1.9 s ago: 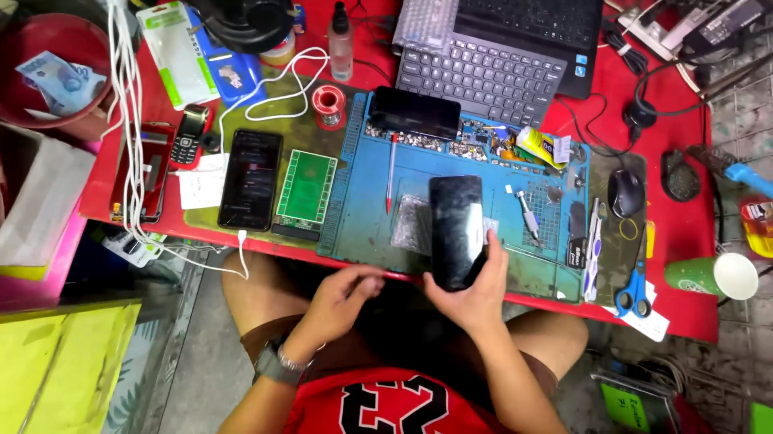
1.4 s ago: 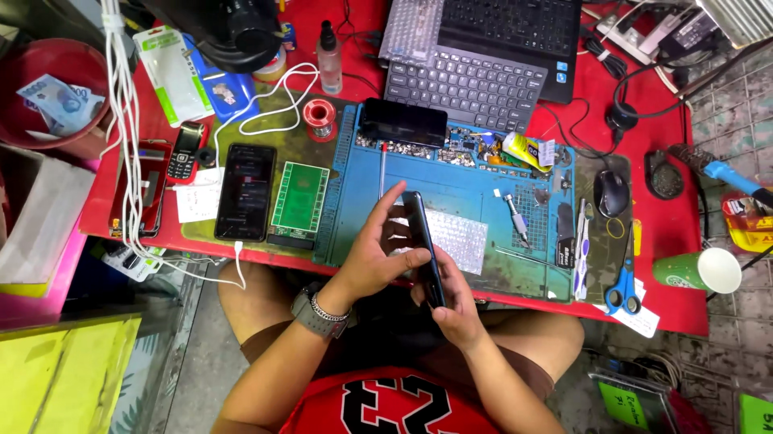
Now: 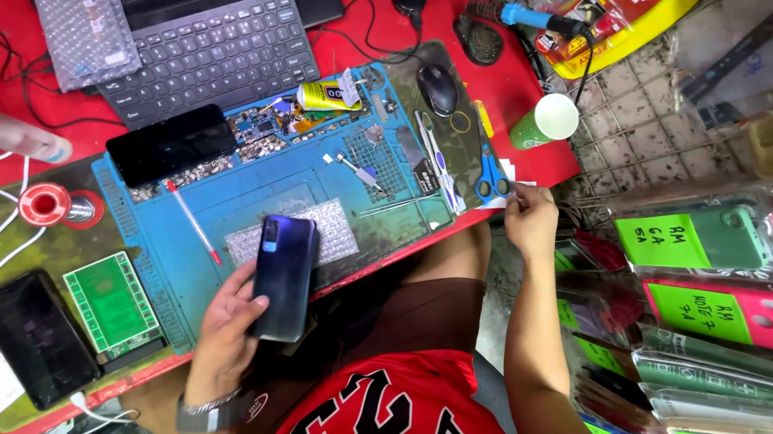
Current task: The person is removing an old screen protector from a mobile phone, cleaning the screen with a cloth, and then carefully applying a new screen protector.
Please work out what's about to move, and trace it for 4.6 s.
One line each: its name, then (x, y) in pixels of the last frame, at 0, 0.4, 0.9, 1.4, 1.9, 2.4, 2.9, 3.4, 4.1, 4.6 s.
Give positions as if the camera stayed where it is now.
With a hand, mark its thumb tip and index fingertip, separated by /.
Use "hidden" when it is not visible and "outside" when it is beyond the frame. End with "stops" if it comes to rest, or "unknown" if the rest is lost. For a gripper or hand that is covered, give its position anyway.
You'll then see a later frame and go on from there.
dark blue smartphone: (284, 277) (260, 236) (245, 231) (218, 236) (220, 284) (220, 289) (219, 282) (201, 267) (210, 272) (217, 263)
blue-handled scissors: (488, 163) (484, 162) (472, 133) stops
thin pale pry card: hidden hidden hidden (484, 240) hidden hidden hidden (356, 188) (259, 247) (266, 234)
small silver screwdriver: (361, 174) (361, 174) (361, 174) (361, 174) (361, 174) (361, 174) (440, 144) (410, 168) stops
metal tweezers: (394, 205) (394, 205) (394, 205) (394, 205) (392, 207) (423, 197) (453, 188) (438, 191) stops
left hand: (266, 300)/(258, 260) (263, 240)/(250, 217) (247, 225)/(233, 212) (206, 229)/(195, 218) (202, 305)/(181, 294) (201, 313)/(185, 307) (200, 303)/(179, 296) (188, 270)/(176, 250) (198, 273)/(193, 253) (193, 270)/(187, 249)
right hand: (514, 198)/(513, 184) (461, 223)/(456, 199) (461, 232)/(457, 199) (500, 245)/(500, 228) (398, 211)/(401, 208) (380, 183)/(390, 173) (442, 155)/(450, 151) (357, 196)/(342, 150) (233, 248)/(232, 252) (268, 234)/(264, 241)

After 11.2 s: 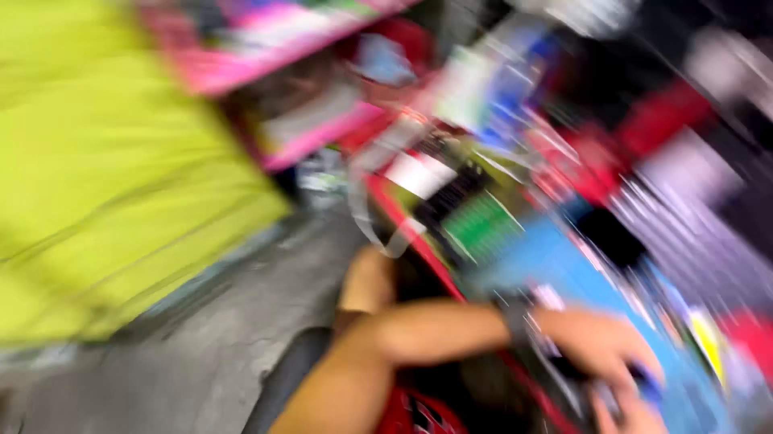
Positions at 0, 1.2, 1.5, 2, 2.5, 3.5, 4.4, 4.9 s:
dark blue smartphone: (610, 380) (603, 358) (604, 357) (599, 353) (565, 323) (556, 314) (547, 309) (547, 309)
thin pale pry card: hidden hidden hidden hidden (608, 368) (604, 359) (589, 355) (590, 361)
left hand: (633, 392)/(659, 390) (604, 349)/(617, 352) (607, 349)/(617, 351) (606, 350)/(616, 349) (558, 314)/(565, 299) (574, 341)/(593, 343) (556, 347)/(586, 336) (556, 347)/(586, 336)
right hand: (594, 397)/(606, 376) (584, 365)/(581, 365) (579, 362)/(578, 362) (574, 363)/(573, 365) (605, 376)/(606, 383) (594, 362)/(596, 374) (571, 364)/(577, 376) (567, 368)/(572, 378)

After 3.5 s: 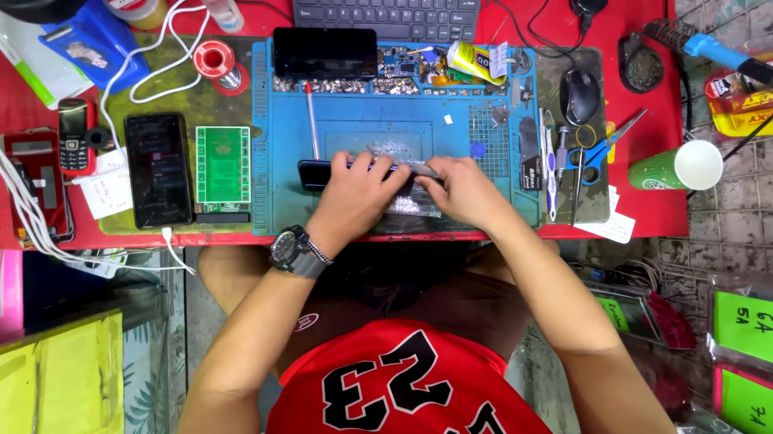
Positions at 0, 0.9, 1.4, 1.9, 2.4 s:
left hand: (391, 181)/(403, 168) (394, 194)/(399, 165) (394, 194)/(398, 165) (376, 182)/(394, 145) (394, 216)/(403, 140)
right hand: (420, 180)/(430, 186) (416, 193)/(427, 196) (418, 198)/(428, 200) (417, 195)/(420, 197) (421, 191)/(419, 194)

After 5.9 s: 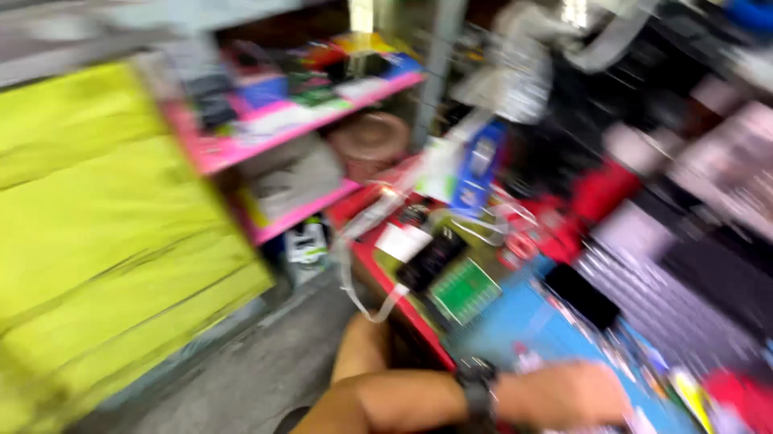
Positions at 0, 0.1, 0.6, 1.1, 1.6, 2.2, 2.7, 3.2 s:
dark blue smartphone: hidden (619, 422) (643, 426) outside outside (644, 426) (647, 424) (639, 427)
left hand: (615, 425)/(625, 425) (615, 429)/(633, 422) outside/(642, 413) outside/(639, 428) outside/(644, 433) (621, 422)/(641, 423) outside/(637, 422) outside/(651, 428)
right hand: (627, 420)/(634, 431) outside outside outside outside outside outside outside

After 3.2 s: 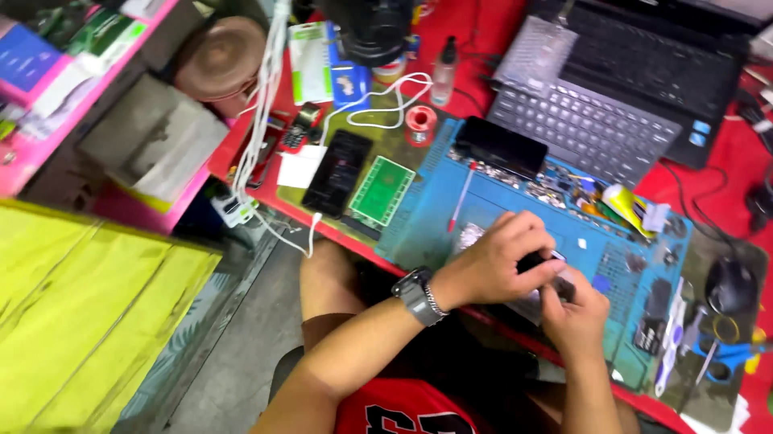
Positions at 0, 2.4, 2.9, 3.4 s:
dark blue smartphone: (535, 262) (477, 272) stops
stack of red and yellowish phone housings: (260, 151) outside (233, 129) (251, 149)
left hand: (560, 266)/(547, 257) outside (226, 160)/(216, 148) (251, 169)/(235, 147)

